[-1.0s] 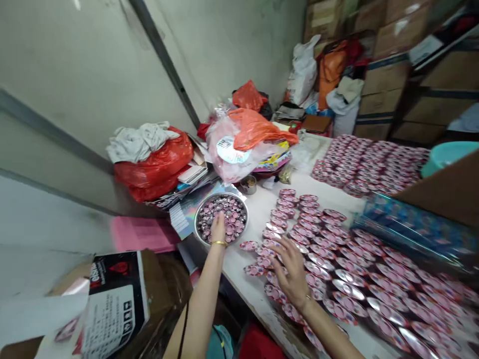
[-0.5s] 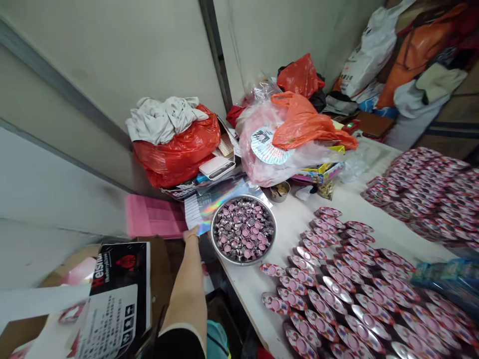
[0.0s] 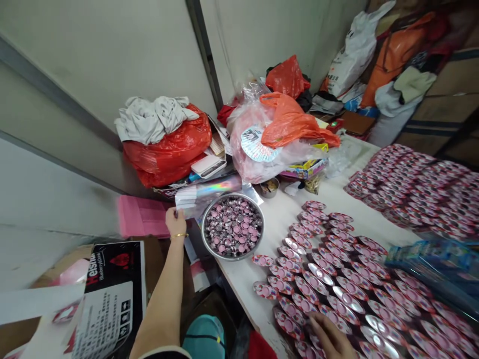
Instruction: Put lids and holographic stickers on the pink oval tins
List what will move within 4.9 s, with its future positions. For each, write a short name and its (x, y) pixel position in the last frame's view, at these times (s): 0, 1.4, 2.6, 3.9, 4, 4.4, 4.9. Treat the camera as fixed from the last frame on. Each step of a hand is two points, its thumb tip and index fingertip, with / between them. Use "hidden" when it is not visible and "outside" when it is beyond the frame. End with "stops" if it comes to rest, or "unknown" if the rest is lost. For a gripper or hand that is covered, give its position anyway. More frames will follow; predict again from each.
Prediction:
holographic sticker sheet: (210, 191) outside (396, 328) (363, 306) (361, 307) (354, 307) (357, 309)
holographic sticker strip: hidden hidden hidden (366, 219) (366, 222) (360, 226) (327, 198)
left hand: (182, 209)/(181, 210) (418, 303)/(426, 285) (379, 254)/(383, 255) (354, 236)/(361, 219) (352, 237)/(363, 223) (345, 241)/(357, 228) (334, 218)/(320, 203)

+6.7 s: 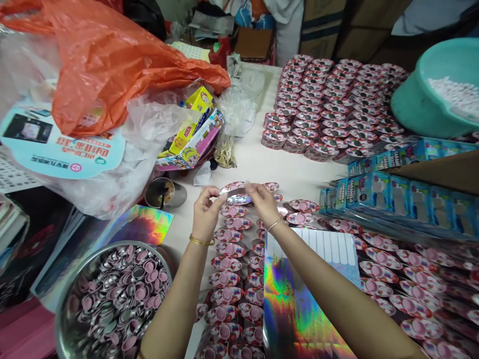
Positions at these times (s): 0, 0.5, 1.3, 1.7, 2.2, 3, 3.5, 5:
holographic sticker sheet: (313, 294) (313, 294) (313, 294) (317, 299) outside (305, 347) (297, 318) (301, 319)
left hand: (225, 194)/(221, 195) (224, 189)/(223, 192) (241, 206)/(230, 199) (278, 266)/(273, 266) (311, 320)/(292, 282) (299, 282)/(293, 263) (322, 257)/(320, 240) (329, 282)/(334, 253)
right hand: (247, 184)/(245, 190) (240, 182)/(240, 185) (288, 214)/(283, 198) (286, 286)/(287, 242) outside/(294, 290) (334, 310)/(336, 302) (339, 259)/(336, 267) (329, 251)/(328, 258)

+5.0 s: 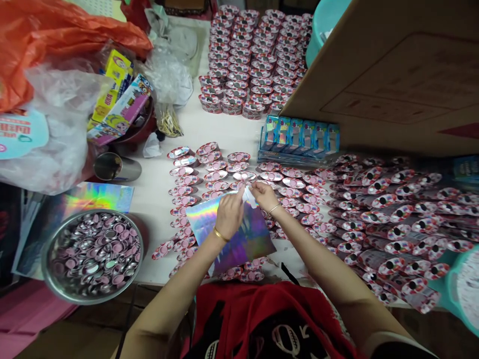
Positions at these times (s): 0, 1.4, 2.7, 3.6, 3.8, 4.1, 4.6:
holographic sticker sheet: (231, 231) (217, 226) (217, 226) (217, 226) (222, 228) (229, 234) (236, 239)
holographic sticker strip: hidden (174, 179) (181, 173) stops
holographic sticker strip: (244, 181) (146, 163) (175, 183) (185, 182) stops
left hand: (242, 202)/(243, 183) (164, 180)/(148, 169) (166, 183)/(165, 185) (179, 183)/(168, 176) (219, 196)/(216, 190) (226, 201)/(222, 198) (243, 212)/(246, 209)
right hand: (249, 186)/(251, 192) (182, 173)/(187, 179) (180, 176)/(186, 183) (200, 177)/(195, 166) (228, 175)/(225, 169) (242, 191)/(244, 192) (247, 190)/(252, 198)

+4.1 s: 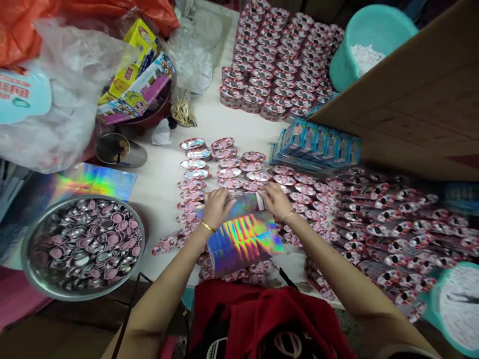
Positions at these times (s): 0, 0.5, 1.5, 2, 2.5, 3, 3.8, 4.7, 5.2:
holographic sticker sheet: (241, 234) (249, 240) (255, 235) (251, 233) (251, 233) (251, 233) (251, 233) (248, 232) (247, 236)
holographic sticker strip: hidden hidden hidden (203, 201) (192, 186) stops
holographic sticker strip: hidden hidden hidden (170, 176) (165, 160) (171, 184) (190, 199) (194, 196) (194, 196)
left hand: (239, 200)/(234, 196) (259, 213)/(262, 210) (254, 214)/(238, 190) (192, 199)/(169, 185) (182, 186)/(163, 169) (172, 189)/(167, 186) (179, 197)/(177, 199) (222, 200)/(218, 190) (248, 203)/(250, 195)
right hand: (259, 191)/(258, 192) (265, 191)/(267, 199) (272, 191)/(271, 190) (212, 195)/(218, 203) (199, 185)/(200, 188) (199, 184)/(203, 176) (198, 196)/(202, 202) (234, 192)/(232, 180) (259, 197)/(259, 201)

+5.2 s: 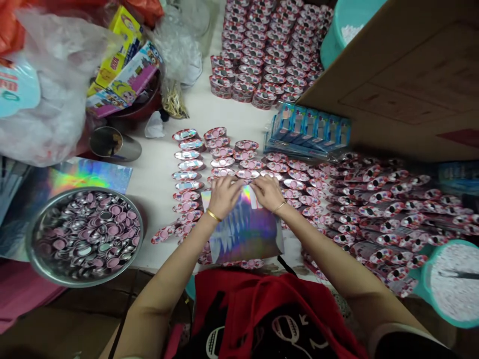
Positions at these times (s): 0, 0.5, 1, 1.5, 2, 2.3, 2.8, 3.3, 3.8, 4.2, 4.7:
holographic sticker sheet: (242, 223) (251, 220) (257, 223) stops
holographic sticker strip: hidden hidden hidden hidden (209, 209) (185, 199) stops
holographic sticker strip: hidden hidden (263, 174) (251, 182) (176, 193) (159, 178) (166, 176) (179, 210) (184, 210) stops
left hand: (241, 190)/(242, 183) (253, 212)/(254, 209) (251, 193)/(259, 179) (253, 202)/(248, 183) (200, 208)/(180, 192) (176, 200)/(155, 186) (175, 198)/(162, 184) (171, 211)/(169, 213) (175, 210)/(175, 212) (177, 210)/(176, 213) (176, 212)/(168, 208)
right hand: (251, 184)/(251, 188) (261, 181)/(260, 185) (263, 181)/(262, 186) (265, 183)/(264, 184) (219, 203)/(222, 209) (195, 196)/(197, 200) (197, 197)/(195, 185) (186, 205)/(192, 209) (192, 203)/(196, 208) (193, 206)/(196, 210) (199, 207)/(196, 198)

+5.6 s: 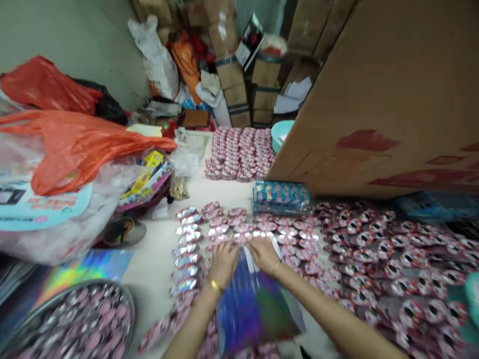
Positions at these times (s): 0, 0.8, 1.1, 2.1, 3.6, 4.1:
holographic sticker sheet: (257, 297) (259, 294) (265, 288) stops
holographic sticker strip: hidden (244, 230) (248, 251) (172, 282) (161, 339) (167, 335)
left hand: (236, 252)/(243, 245) (240, 256)/(242, 238) (247, 271)/(246, 250) (184, 309)/(168, 292) (150, 352)/(152, 354) (157, 344)/(150, 342)
right hand: (251, 246)/(248, 249) (252, 243)/(253, 249) (259, 239)/(259, 243) (202, 297)/(206, 299) (166, 328)/(172, 326) (175, 327)/(164, 311)

